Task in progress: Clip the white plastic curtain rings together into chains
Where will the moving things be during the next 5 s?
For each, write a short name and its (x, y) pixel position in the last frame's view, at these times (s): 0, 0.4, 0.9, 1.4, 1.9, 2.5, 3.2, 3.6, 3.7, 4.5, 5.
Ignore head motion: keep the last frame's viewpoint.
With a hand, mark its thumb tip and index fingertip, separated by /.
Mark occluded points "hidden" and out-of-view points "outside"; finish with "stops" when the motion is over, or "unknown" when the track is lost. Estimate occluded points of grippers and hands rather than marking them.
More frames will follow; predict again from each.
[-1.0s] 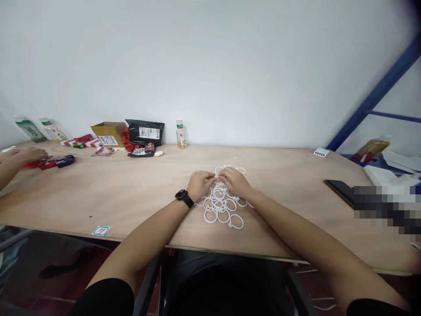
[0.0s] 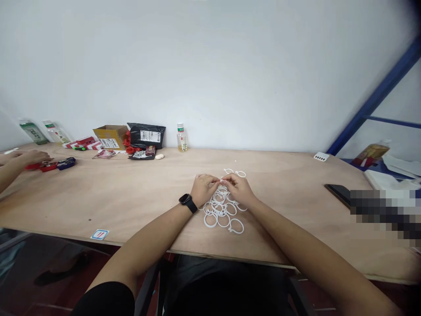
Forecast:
white plastic curtain ring: (222, 183) (229, 173) (231, 173) hidden hidden hidden hidden hidden hidden hidden hidden
white plastic curtain ring: hidden hidden (222, 185) (222, 186) (220, 178) (223, 179) (237, 178) hidden hidden hidden hidden
white plastic curtain ring: hidden hidden hidden hidden hidden hidden (219, 188) (223, 187) (223, 187) (223, 186) (240, 173)
right hand: (224, 180)/(222, 180) (233, 177)/(229, 174) (226, 185)/(224, 184) (225, 183)/(222, 183) (224, 181)/(219, 180) (225, 180)/(222, 178) (221, 189)/(217, 186) (224, 184)/(219, 184) (224, 184)/(218, 183) (224, 182)/(220, 183) (241, 176)/(236, 172)

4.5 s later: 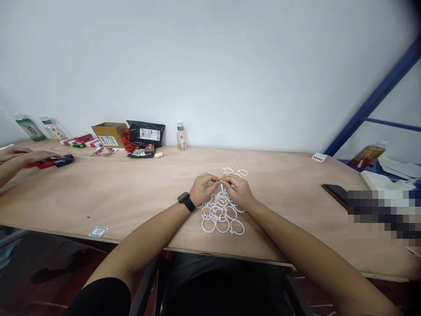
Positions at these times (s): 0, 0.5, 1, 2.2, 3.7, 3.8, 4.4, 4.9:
white plastic curtain ring: (222, 185) (239, 173) hidden hidden hidden hidden hidden hidden
white plastic curtain ring: hidden (232, 188) (232, 189) (238, 175) hidden hidden hidden hidden
white plastic curtain ring: hidden hidden hidden hidden (221, 181) (221, 181) (223, 180) (237, 176)
left hand: (222, 181)/(221, 182) (220, 185)/(220, 185) (220, 187)/(220, 187) (221, 191)/(220, 190) (220, 185)/(222, 184) (219, 185)/(222, 184) (220, 186)/(222, 179) (221, 190)/(221, 186)
right hand: (223, 181)/(219, 182) (240, 175)/(235, 171) (231, 191)/(227, 191) (236, 176)/(233, 173) (223, 183)/(220, 181) (224, 183)/(220, 182) (228, 179)/(223, 179) (225, 192)/(223, 191)

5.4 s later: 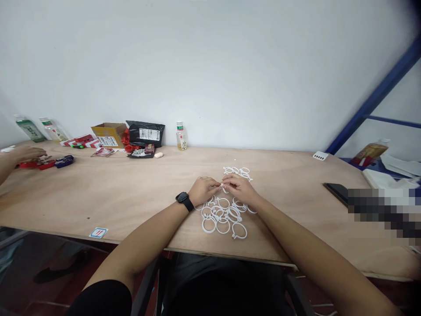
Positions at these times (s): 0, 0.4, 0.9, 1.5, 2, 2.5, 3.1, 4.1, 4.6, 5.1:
white plastic curtain ring: (224, 187) (223, 187) (224, 187) (233, 177) hidden hidden hidden hidden hidden hidden
white plastic curtain ring: hidden hidden hidden (214, 196) (222, 183) (220, 184) (231, 174) hidden hidden hidden
left hand: (222, 188)/(222, 188) (222, 186)/(220, 188) (222, 185)/(219, 187) (218, 199)/(218, 199) (220, 184)/(218, 182) (220, 185)/(220, 185) (216, 187)/(217, 187) (225, 193)/(227, 190) (221, 186)/(222, 186) (221, 186)/(223, 184)
right hand: (223, 185)/(220, 185) (222, 184)/(219, 185) (223, 182)/(220, 185) (231, 180)/(229, 179) (223, 187)/(222, 186) (222, 185)/(218, 184) (233, 177)/(229, 176) (227, 188)/(227, 191) (224, 186)/(222, 185) (225, 183)/(223, 184)

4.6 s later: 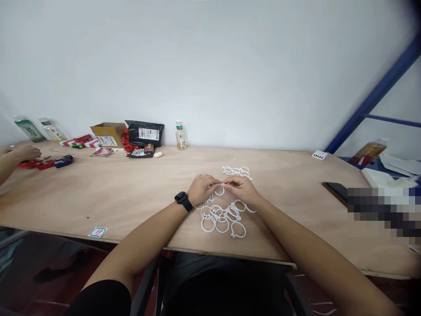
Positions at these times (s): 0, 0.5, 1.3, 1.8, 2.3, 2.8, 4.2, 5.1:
white plastic curtain ring: (220, 190) (219, 189) (226, 176) hidden hidden hidden hidden hidden
white plastic curtain ring: (251, 208) (251, 208) (250, 203) (222, 187) (219, 190) (226, 178) hidden hidden
white plastic curtain ring: hidden hidden hidden (232, 200) (232, 200) (232, 200) (224, 192) (238, 174)
left hand: (220, 185)/(221, 185) (221, 185)/(222, 183) (221, 188)/(221, 187) (223, 188)/(223, 187) (222, 187)/(220, 193) (221, 185)/(222, 182) (221, 188)/(221, 189) (210, 194)/(215, 191)
right hand: (223, 185)/(221, 184) (225, 183)/(222, 183) (246, 202)/(243, 200) (222, 185)/(224, 180) (222, 184)/(223, 186) (231, 176)/(230, 177) (223, 187)/(221, 189) (237, 174)/(235, 171)

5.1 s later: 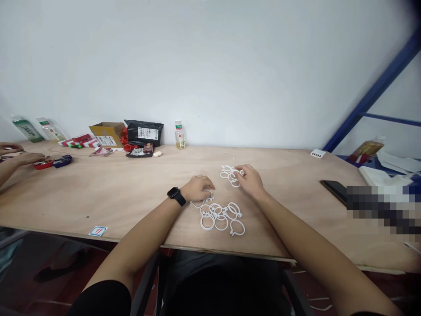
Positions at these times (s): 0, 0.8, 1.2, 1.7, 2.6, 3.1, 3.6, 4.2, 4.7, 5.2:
white plastic curtain ring: (209, 197) (215, 189) (218, 188) (222, 179) hidden hidden hidden hidden hidden hidden
white plastic curtain ring: hidden hidden hidden (207, 194) (213, 184) (215, 186) (231, 173) hidden hidden hidden
white plastic curtain ring: hidden hidden hidden hidden hidden hidden (198, 200) (205, 196) (214, 190) (218, 183)
left hand: (209, 193)/(215, 190) (216, 184)/(218, 185) (222, 187)/(223, 186) (215, 184)/(218, 182) (219, 185)/(218, 180) (219, 189)/(223, 184) (204, 186)/(206, 185) (203, 194)/(201, 196) (212, 184)/(210, 190) (217, 183)/(214, 187)
right hand: (236, 173)/(233, 170) (222, 187)/(218, 185) (222, 186)/(220, 186) (227, 179)/(223, 180) (222, 184)/(219, 183) (221, 185)/(219, 186) (234, 174)/(232, 173) (226, 182)/(223, 181) (216, 193)/(213, 188) (222, 184)/(217, 182)

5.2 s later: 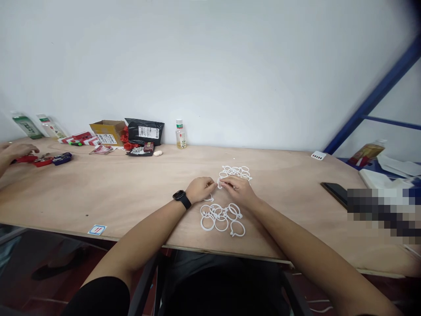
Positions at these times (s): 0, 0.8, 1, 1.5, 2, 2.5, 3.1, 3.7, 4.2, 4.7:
white plastic curtain ring: (209, 197) (209, 197) (209, 197) (212, 187) (219, 184) (218, 183) (230, 177) hidden hidden hidden
white plastic curtain ring: hidden hidden hidden hidden hidden (235, 209) (234, 209) (221, 183) (219, 187) (221, 180)
left hand: (217, 183)/(214, 187) (221, 185)/(224, 183) (216, 187)/(218, 182) (211, 183)/(211, 184) (220, 188)/(221, 185) (221, 186)/(222, 180) (230, 213)/(235, 207) (221, 189)/(221, 189) (222, 183)/(221, 184) (220, 181)/(220, 179)
right hand: (223, 184)/(217, 182) (222, 186)/(219, 188) (226, 181)/(221, 181) (222, 187)/(217, 180) (222, 185)/(217, 185) (224, 182)/(219, 182) (231, 176)/(229, 176) (226, 180)/(222, 178) (222, 184)/(219, 184) (224, 180)/(221, 180)

